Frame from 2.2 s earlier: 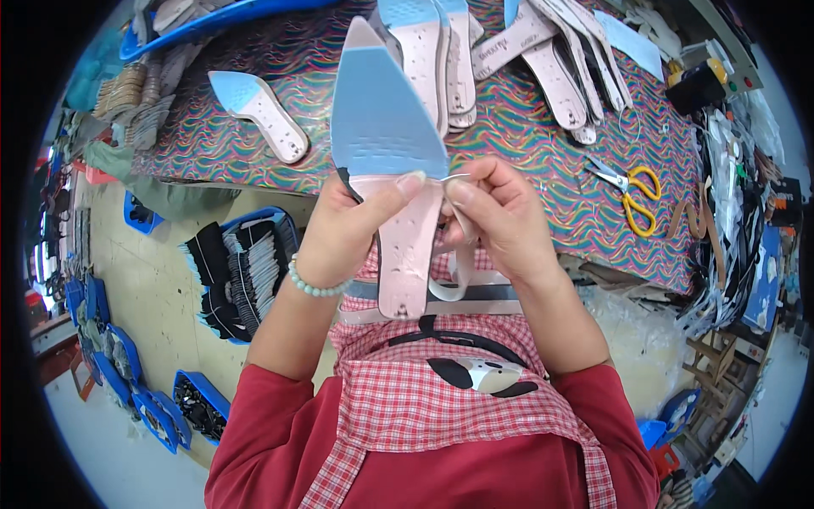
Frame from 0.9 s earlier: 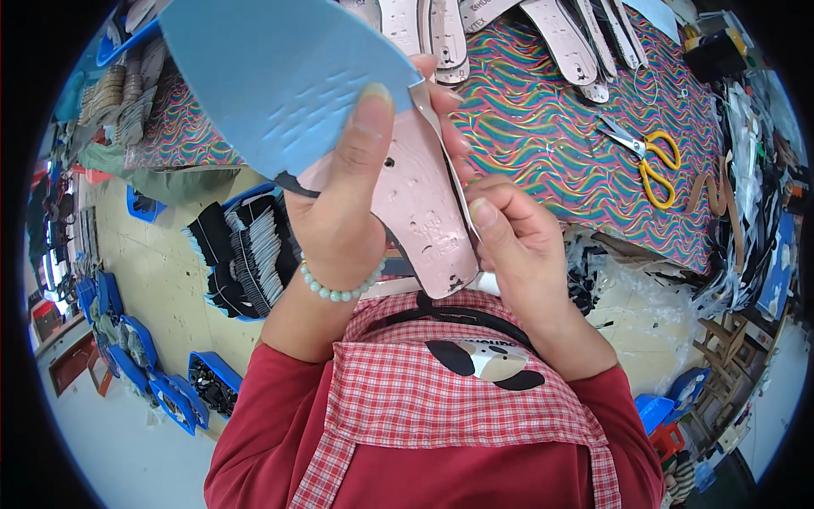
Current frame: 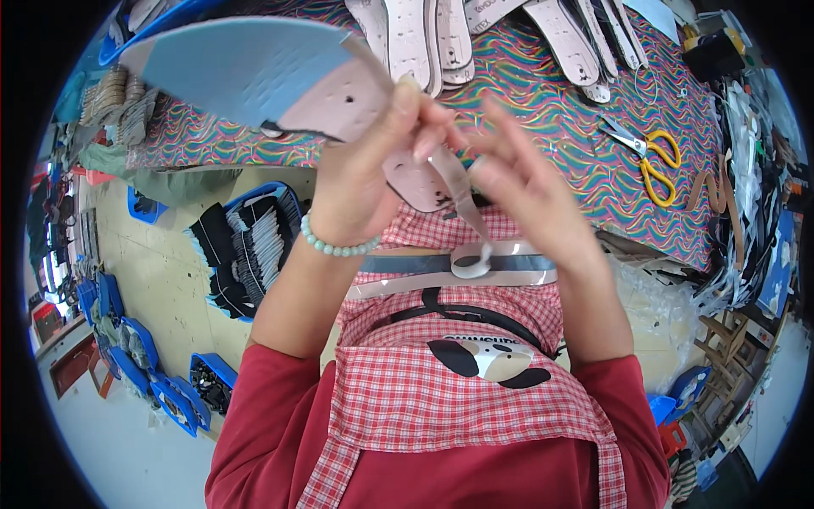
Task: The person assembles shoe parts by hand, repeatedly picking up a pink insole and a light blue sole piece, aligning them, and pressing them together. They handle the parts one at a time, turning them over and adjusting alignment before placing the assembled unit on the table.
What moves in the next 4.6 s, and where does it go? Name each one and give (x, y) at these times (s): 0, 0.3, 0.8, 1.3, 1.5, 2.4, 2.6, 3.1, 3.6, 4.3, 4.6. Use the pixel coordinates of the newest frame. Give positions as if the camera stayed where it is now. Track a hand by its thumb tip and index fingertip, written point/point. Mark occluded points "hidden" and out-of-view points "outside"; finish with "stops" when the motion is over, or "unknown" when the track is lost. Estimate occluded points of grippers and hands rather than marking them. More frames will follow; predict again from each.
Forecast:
pink insole with light blue toe: (324, 102) (300, 112) (407, 117) (431, 183) (419, 173) (388, 166) (390, 149) (380, 149) (113, 131) (397, 125) (435, 136)
glossy pink edging strip: (464, 204) (489, 176) (540, 142) (565, 161) (470, 166) (476, 195) (471, 182) (476, 218) (391, 74) (511, 118) (540, 181)
yellow-handled scissors: (642, 150) (642, 150) (642, 150) (642, 150) (642, 150) (642, 150) (642, 150) (642, 150) (632, 155) (586, 198) (635, 160)
left hand: (415, 96)/(459, 124) (330, 78)/(384, 104) (440, 169)/(439, 167) (469, 198)/(468, 182) (428, 134)/(446, 94) (410, 135)/(451, 132) (425, 136)/(441, 137) (422, 186)/(461, 166) (121, 142)/(157, 89) (431, 112)/(471, 110) (494, 169)/(509, 138)
right hand: (480, 156)/(486, 94) (485, 175)/(490, 113) (513, 152)/(507, 127) (605, 159)/(577, 93) (494, 170)/(493, 153) (488, 186)/(475, 183) (484, 194)/(473, 198) (463, 239)/(459, 205) (652, 190)/(658, 145) (547, 230)/(575, 176) (557, 185)/(547, 175)

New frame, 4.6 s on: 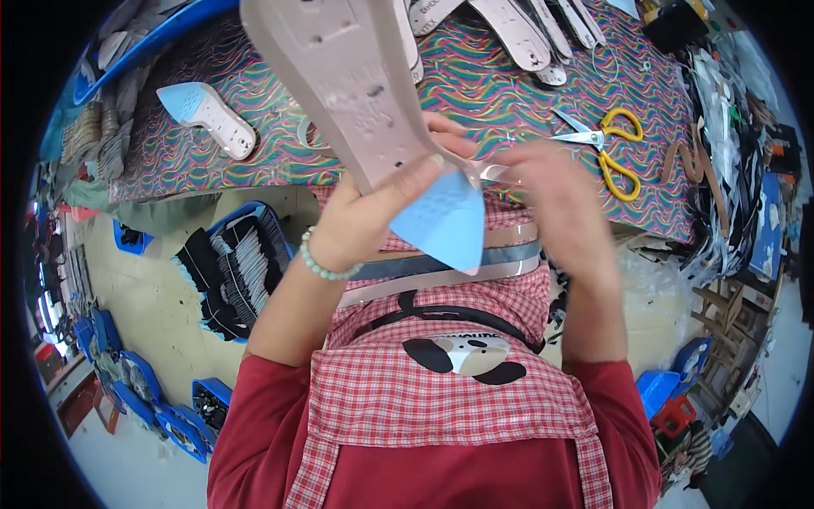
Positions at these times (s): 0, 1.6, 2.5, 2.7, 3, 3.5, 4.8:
pink insole with light blue toe: (382, 140) (201, 106) stops
pink insole with light blue toe: (339, 50) (339, 50) (303, 45) (247, 108) (358, 188) (389, 167) (378, 126)
glossy pink edging strip: (499, 173) hidden (436, 147) (434, 149) (432, 205) (463, 187) (440, 108)
left hand: (442, 165)/(461, 134) (386, 255)/(396, 241) (302, 12)/(325, 13) (247, 87)/(285, 84) (388, 168)/(389, 133) (421, 151)/(415, 129) (443, 133)/(446, 112)

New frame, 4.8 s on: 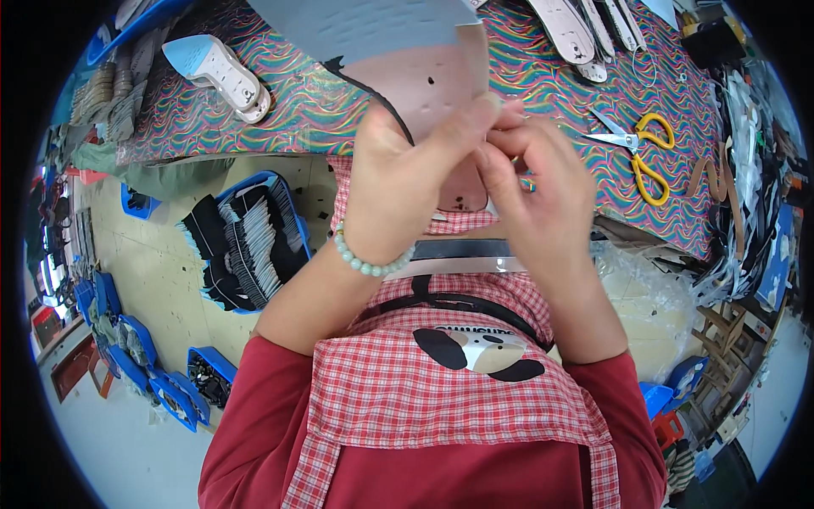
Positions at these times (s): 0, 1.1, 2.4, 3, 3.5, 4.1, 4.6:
pink insole with light blue toe: (426, 83) (347, 113) (395, 163) (407, 152) (371, 125) (362, 126) (344, 84)
glossy pink edging strip: (481, 83) (453, 246) (437, 166) (468, 171) (479, 277) (459, 221) (437, 71)
yellow-handled scissors: (635, 144) (635, 144) (635, 144) (635, 144) (635, 144) (635, 144) (628, 159)
left hand: (484, 109)/(485, 88) (314, 54)/(373, 46) (363, 80)/(443, 82) (413, 117)/(465, 121) (413, 125)/(434, 127) (404, 174)/(435, 168) (358, 70)/(401, 57)
right hand: (490, 148)/(502, 146) (462, 179)/(469, 139) (450, 200)/(478, 189) (458, 188)/(494, 183) (477, 186)/(470, 192) (441, 224)/(434, 195) (647, 193)/(654, 145)

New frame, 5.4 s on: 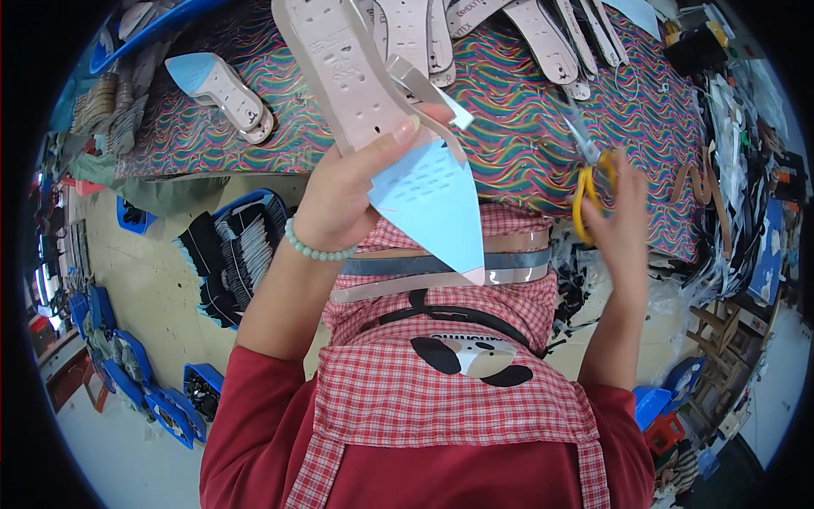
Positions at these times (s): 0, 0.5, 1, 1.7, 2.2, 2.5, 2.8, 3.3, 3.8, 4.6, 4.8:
pink insole with light blue toe: (375, 121) (349, 237) (289, 238) (208, 85) stops
glossy pink edging strip: (426, 89) (426, 89) (426, 89) (472, 148) (537, 100) (669, 251) hidden hidden hidden hidden hidden
glossy pink edging strip: (439, 280) (439, 280) (439, 280) (439, 280) (439, 280) (439, 280) (436, 269) (338, 276) (208, 322) (342, 133) (356, 141)
yellow-handled scissors: (590, 159) (619, 143) stops
left hand: (412, 123)/(446, 118) (146, 165)/(315, 19) (206, 286)/(281, 130) (433, 167)/(429, 159) (441, 180)/(455, 188) (316, 238)/(325, 237) (337, 288)/(351, 293) (329, 272)/(345, 267) (120, 308)/(122, 290) (313, 202)/(300, 147) (330, 220)/(322, 159)
right hand: (591, 187)/(619, 152) (448, 232)/(448, 222) (417, 201)/(411, 192) (497, 142)/(498, 142) (641, 57)/(622, 46) (678, 261)/(668, 250) (527, 279)/(524, 265) (335, 298)/(322, 285) (360, 323)/(336, 307) (330, 207)/(350, 175) (331, 192)/(343, 179)

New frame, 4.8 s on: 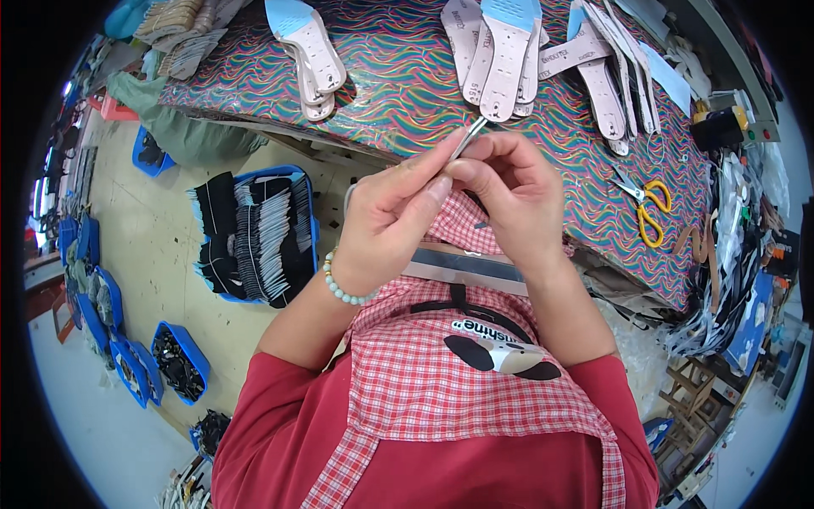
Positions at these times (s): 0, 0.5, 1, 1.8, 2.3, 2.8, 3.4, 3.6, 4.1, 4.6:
pink insole with light blue toe: (507, 41) (507, 41) (507, 41) (507, 41) (507, 41) (507, 41) (507, 41) (507, 41) (500, 29) (425, 95)
glossy pink edging strip: (468, 135) (469, 141) (613, 234) (511, 295) (631, 390) (657, 327) (274, 220) (472, 207) (457, 199) (537, 299)
glossy pink edging strip: hidden hidden (317, 214) (495, 303) hidden hidden (438, 269) stops
left hand: (438, 189)/(453, 137) (439, 190)/(451, 140) (165, 221)/(169, 217) (467, 294)/(469, 287) (564, 336)/(587, 341) (661, 341)/(648, 355) (125, 63)/(136, 49) (498, 158)/(523, 72) (513, 92)/(498, 37) (390, 151)/(377, 101)
right hand: (456, 164)/(465, 158) (466, 170)/(469, 155) (737, 327)/(736, 322) (548, 310)/(548, 305) (697, 486)/(702, 473) (751, 427)/(766, 398) (449, 294)/(433, 265) (508, 158)/(493, 122) (547, 83)/(545, 78) (677, 233)/(668, 223)

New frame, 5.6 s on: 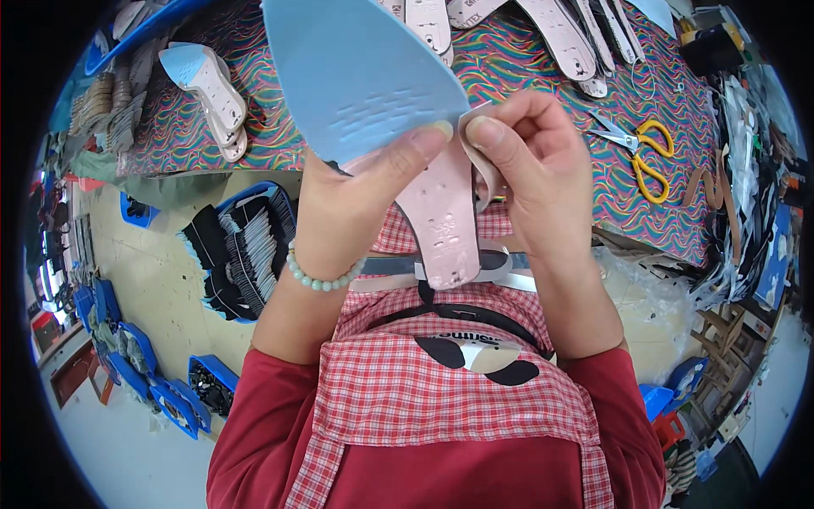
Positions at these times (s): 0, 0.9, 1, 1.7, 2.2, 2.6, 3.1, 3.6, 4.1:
pink insole with light blue toe: (401, 153) (355, 156) (395, 116) (317, 99) (279, 146) (428, 150) (409, 191) (399, 182) (398, 178)
glossy pink edging strip: (486, 178) (433, 187) (447, 150) (473, 218) (465, 204) (525, 263) (558, 204) (435, 177) (468, 206)
left hand: (424, 136)/(421, 104) (296, 83)/(410, 31) (361, 49)/(435, 53) (386, 91)/(438, 118) (241, 77)/(272, 88) (399, 146)/(402, 105) (456, 220)/(460, 159) (393, 120)/(443, 102) (418, 147)/(451, 147)
right hand: (477, 131)/(480, 121) (448, 214)/(451, 212) (448, 194)/(459, 194) (468, 150)/(463, 93) (429, 231)/(450, 169) (532, 158)/(523, 106) (587, 181)/(580, 120) (451, 206)/(469, 190) (479, 195)/(473, 192)

